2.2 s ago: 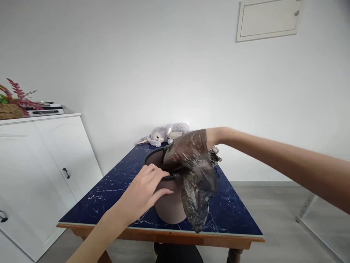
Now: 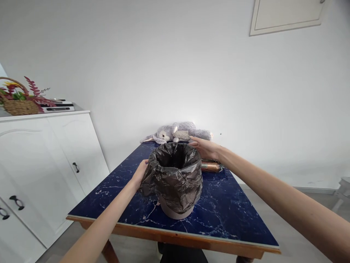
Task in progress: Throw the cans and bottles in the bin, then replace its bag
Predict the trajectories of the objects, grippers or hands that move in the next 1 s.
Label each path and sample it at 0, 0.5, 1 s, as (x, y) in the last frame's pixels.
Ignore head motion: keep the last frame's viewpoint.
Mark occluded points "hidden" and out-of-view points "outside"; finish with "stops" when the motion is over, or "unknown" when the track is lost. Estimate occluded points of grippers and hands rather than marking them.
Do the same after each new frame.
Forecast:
small gray trash bin: (177, 190) (206, 183) (232, 178)
black plastic trash bag: (175, 175) (205, 168) (233, 162)

